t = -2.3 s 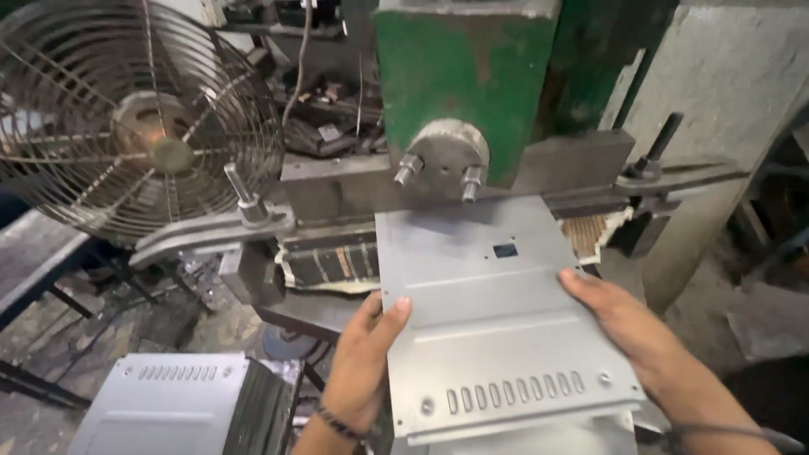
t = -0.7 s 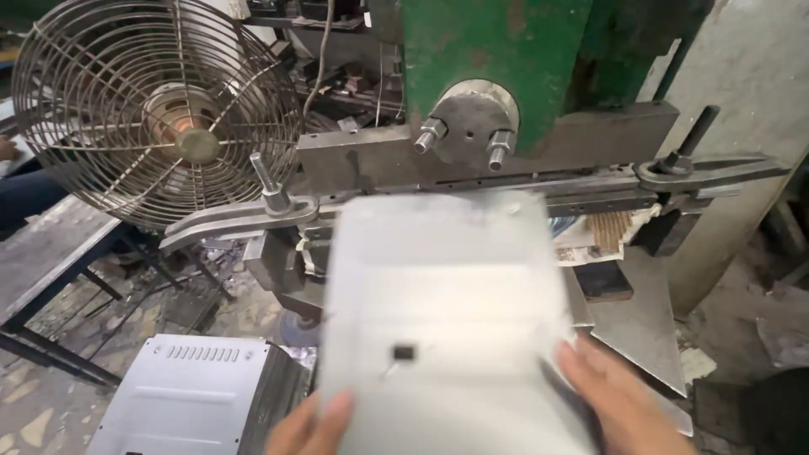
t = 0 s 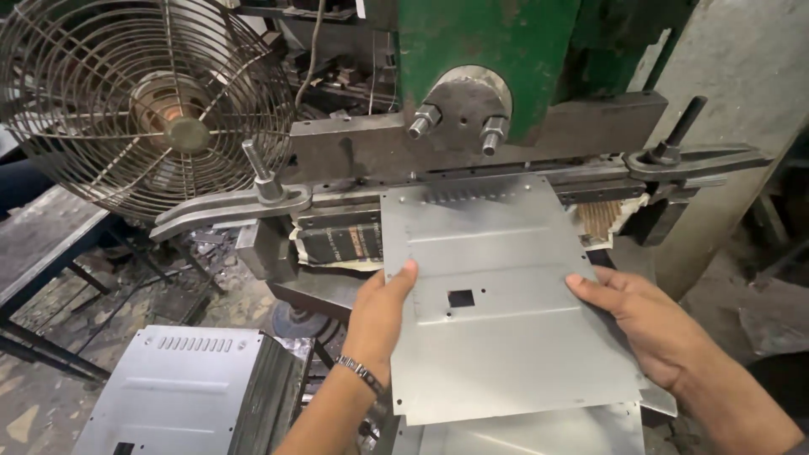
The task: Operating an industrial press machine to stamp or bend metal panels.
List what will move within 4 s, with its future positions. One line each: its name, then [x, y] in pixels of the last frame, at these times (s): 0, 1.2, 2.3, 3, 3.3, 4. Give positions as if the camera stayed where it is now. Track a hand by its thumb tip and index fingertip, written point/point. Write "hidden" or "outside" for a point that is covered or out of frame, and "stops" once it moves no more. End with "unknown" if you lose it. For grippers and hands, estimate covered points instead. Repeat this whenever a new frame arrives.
vented silver metal panel: [499, 293] [507, 286] [400, 345] [503, 287] [508, 285] [510, 279]
left hand: [410, 267]/[425, 268] [400, 213]/[412, 230] [531, 447]/[520, 435] [408, 227]/[418, 244] [410, 222]/[411, 247] [408, 223]/[415, 240]
right hand: [574, 278]/[558, 283] [571, 267]/[562, 280] [500, 295]/[463, 309] [550, 211]/[533, 228] stops

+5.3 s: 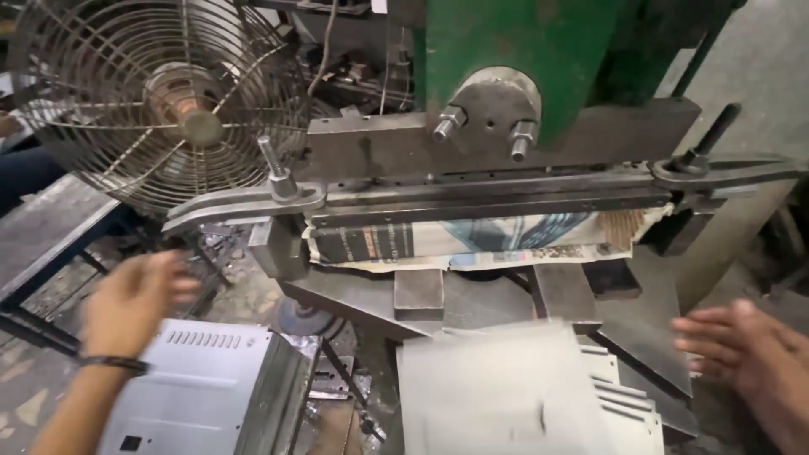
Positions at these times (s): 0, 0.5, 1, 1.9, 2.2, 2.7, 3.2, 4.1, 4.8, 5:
vented silver metal panel: [183, 398] hidden hidden [512, 296] [513, 297] [500, 303] [421, 371] [507, 302] [524, 297] [510, 301]
right hand: [715, 305]/[681, 319] [632, 338]/[608, 344] [528, 315]/[484, 333] [582, 245]/[563, 260] [580, 247]/[562, 265] [584, 274]/[562, 274] [680, 287]/[667, 261] [602, 334]/[587, 332] [595, 236]/[575, 247] [593, 238]/[574, 249]

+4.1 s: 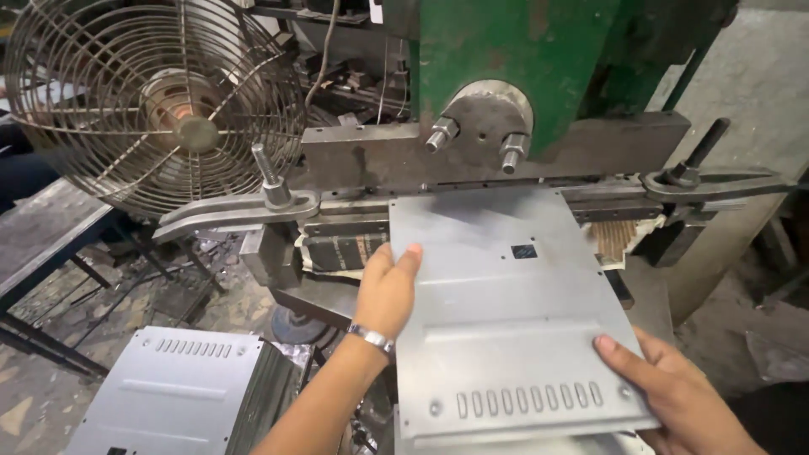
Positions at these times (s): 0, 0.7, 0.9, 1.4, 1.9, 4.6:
vented silver metal panel: [506, 306] [528, 300] [514, 301] [512, 333] [537, 424] [491, 428]
left hand: [417, 248]/[419, 250] [424, 235]/[418, 238] [421, 241]/[423, 246] [398, 291]/[399, 287] [436, 395]/[432, 382] unknown
right hand: [600, 341]/[586, 338] [595, 242]/[575, 253] [593, 244]/[574, 254] [623, 311]/[603, 314] unknown

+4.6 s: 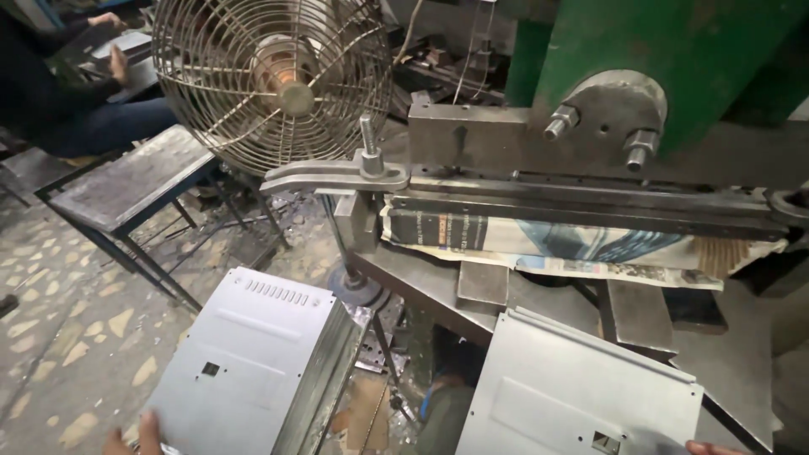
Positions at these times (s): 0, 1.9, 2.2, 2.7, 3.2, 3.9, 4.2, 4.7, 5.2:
vented silver metal panel: hidden [269, 361] [404, 292] [658, 309] [693, 301] [682, 300] [664, 331] [537, 399] [691, 294]

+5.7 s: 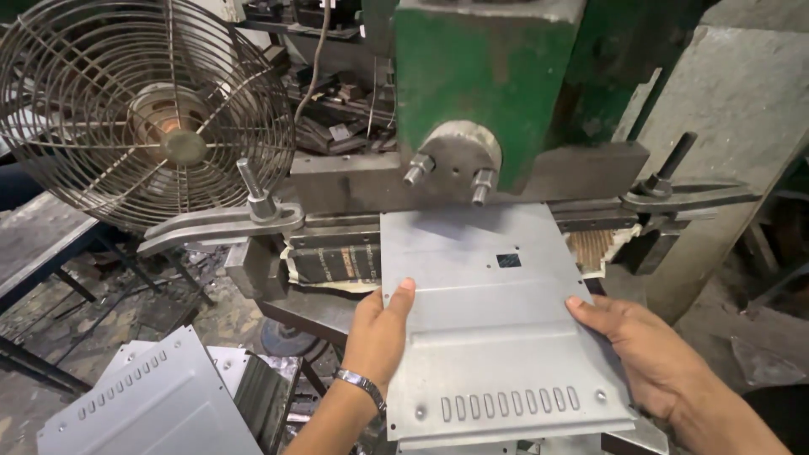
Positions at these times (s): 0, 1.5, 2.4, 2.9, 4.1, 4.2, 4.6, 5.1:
vented silver metal panel: [493, 316] [489, 445] stops
vented silver metal panel: [149, 411] hidden [496, 316] [496, 319] [487, 307] [491, 308] [499, 304] [483, 317]
right hand: [569, 303]/[549, 317] [552, 350]/[520, 357] [565, 279]/[553, 291] [569, 290]/[553, 295] [567, 289]/[552, 297] [573, 289]/[557, 297] [575, 288]/[558, 296] [566, 308]/[552, 308]

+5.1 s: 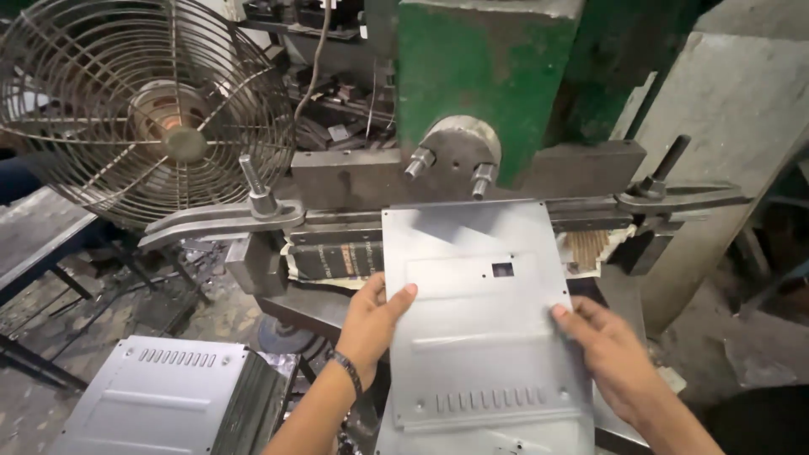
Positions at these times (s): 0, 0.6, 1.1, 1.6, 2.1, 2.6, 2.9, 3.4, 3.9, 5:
vented silver metal panel: [480, 313] [470, 425] [470, 425] [470, 425] [470, 425] [470, 425] [470, 425] [470, 425] [470, 425] hidden
vented silver metal panel: [152, 407] [152, 407] [340, 370] [413, 356] [503, 309] [502, 310] [501, 312] [485, 318] [359, 367] [497, 315]
left hand: [413, 284]/[414, 275] [28, 378]/[27, 386] unknown
right hand: [561, 308]/[547, 308] [666, 386]/[654, 388] unknown

